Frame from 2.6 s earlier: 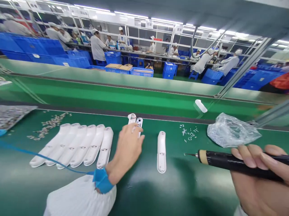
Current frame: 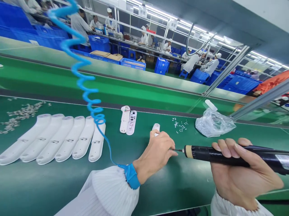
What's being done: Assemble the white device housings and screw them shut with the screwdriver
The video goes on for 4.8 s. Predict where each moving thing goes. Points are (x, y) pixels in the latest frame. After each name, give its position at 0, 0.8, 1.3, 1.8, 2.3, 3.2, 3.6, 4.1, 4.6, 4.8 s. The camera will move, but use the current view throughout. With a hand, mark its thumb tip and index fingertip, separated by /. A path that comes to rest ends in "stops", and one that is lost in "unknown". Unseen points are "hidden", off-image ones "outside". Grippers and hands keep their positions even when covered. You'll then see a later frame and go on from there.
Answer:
black electric screwdriver: (235, 157) (171, 124) (153, 114) (159, 110) (221, 115) (208, 117) (201, 120) (202, 136) (185, 157) (182, 155)
white device housing: (155, 138) (160, 145) (160, 145) (160, 145) (161, 148) (162, 154) (162, 154) (161, 148) stops
left hand: (179, 154)/(176, 151) (160, 130)/(163, 125) (160, 130)/(163, 125) (160, 130)/(163, 126) (162, 132)/(166, 129) (170, 138)/(172, 133) (172, 135)/(171, 139) (164, 136)/(167, 127) stops
right hand: (237, 146)/(245, 148) (201, 137)/(207, 134) (179, 127)/(187, 127) (179, 127)/(186, 126) (217, 120)/(224, 121) (223, 124)/(231, 125) (224, 127)/(230, 128) (229, 145)/(243, 146) (215, 167)/(227, 173) (209, 165)/(224, 172)

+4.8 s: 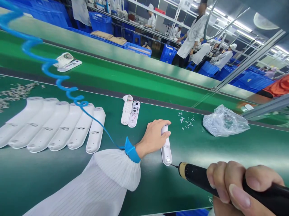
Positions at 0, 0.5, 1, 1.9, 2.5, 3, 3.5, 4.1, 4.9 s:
black electric screwdriver: (230, 187) (222, 179) (231, 177) (256, 100) (243, 99) (233, 129) (227, 153) stops
white device housing: (166, 146) (166, 146) (167, 144) (194, 117) (178, 68) (188, 69) stops
white device housing: (67, 62) (67, 62) (67, 62) (67, 62) (67, 62) (135, 59) hidden (180, 108) (186, 114)
left hand: (169, 132)/(172, 124) (168, 132)/(172, 124) (168, 132)/(172, 124) (160, 122)/(156, 124) (152, 86)/(148, 82) (125, 71)/(120, 69) (145, 80)/(143, 76) (161, 120)/(166, 116) (166, 120)/(167, 112)
right hand: (239, 182)/(259, 193) (227, 172)/(238, 183) (207, 160)/(220, 171) (250, 92)/(253, 100) (251, 98)/(261, 101) unknown

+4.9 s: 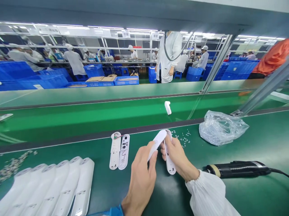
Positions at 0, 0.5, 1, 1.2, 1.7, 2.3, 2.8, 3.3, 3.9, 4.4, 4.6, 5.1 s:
white device housing: (163, 149) (158, 144) (159, 141) (160, 141) (161, 141) (160, 147) (160, 151) (157, 152) (157, 153) (154, 155) (157, 153) (147, 157)
left hand: (155, 153)/(155, 142) (157, 153)/(158, 139) (159, 153)/(159, 139) (158, 152)/(159, 138) (158, 151)/(159, 138) (161, 152)/(160, 140) (165, 155)/(165, 154) (155, 146)/(163, 155) (158, 151)/(160, 166) (159, 151)/(161, 159) (163, 156)/(162, 151) (147, 163)/(146, 152)
right hand: (166, 131)/(163, 144) (163, 137)/(156, 134) (165, 136)/(158, 131) (165, 136)/(159, 131) (165, 136)/(159, 131) (161, 137)/(157, 134) (157, 140)/(162, 140) (161, 138)/(154, 141) (167, 133)/(156, 139) (163, 137)/(154, 140) (166, 135)/(155, 139) (155, 146)/(155, 140)

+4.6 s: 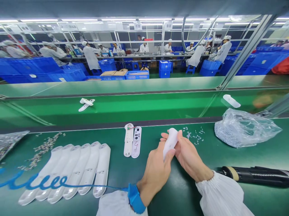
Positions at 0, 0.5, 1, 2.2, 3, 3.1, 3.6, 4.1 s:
white device housing: (169, 146) (159, 148) (114, 180) (110, 172) stops
white device housing: (132, 141) (132, 141) (132, 141) (172, 137) (166, 140) (166, 137) (171, 139) (172, 144)
left hand: (174, 149)/(173, 144) (158, 154)/(156, 143) (115, 193)/(109, 193) (165, 146)/(171, 142) (164, 143)/(166, 133) (166, 144)/(168, 132) (171, 148)/(170, 131) (178, 150)/(177, 139)
right hand: (179, 129)/(166, 133) (167, 139)/(165, 133) (166, 141)/(165, 136) (183, 127)/(177, 126) (175, 130)/(165, 130) (173, 133)/(165, 130) (177, 132)/(169, 128) (172, 133)/(171, 131)

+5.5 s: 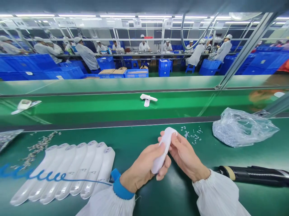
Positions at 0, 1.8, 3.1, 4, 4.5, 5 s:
white device housing: (163, 149) hidden (115, 172) stops
white device housing: (148, 99) (169, 94) (174, 143) (168, 137) (169, 134) (171, 141)
left hand: (165, 139)/(169, 155) (170, 91)/(168, 93) (166, 148)/(164, 137) (167, 149)/(170, 135) (170, 150)/(168, 133) (175, 149)/(173, 137)
right hand: (173, 130)/(163, 131) (182, 125)/(180, 124) (174, 128)/(175, 143) (173, 130)/(165, 127) (174, 129)/(166, 124) (169, 132)/(169, 130)

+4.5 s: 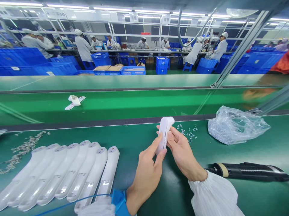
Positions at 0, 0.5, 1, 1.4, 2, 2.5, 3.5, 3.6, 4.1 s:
white device housing: (164, 135) (166, 141) (167, 144) (169, 143) (167, 148) (162, 143) (149, 152) (149, 153) (129, 146)
left hand: (165, 150)/(163, 134) (170, 150)/(169, 138) (170, 151)/(173, 148) (173, 155)/(176, 146) (161, 141)/(175, 156) (164, 149)/(161, 144) (149, 161)/(149, 152) (147, 162)/(148, 156) (133, 122)/(131, 123)
right hand: (169, 130)/(162, 124) (164, 132)/(165, 130) (164, 132)/(171, 134) (167, 130)/(174, 133) (167, 135)/(171, 134) (173, 127)/(158, 129) (162, 137)/(162, 131) (162, 137)/(162, 131) (167, 133)/(166, 129)

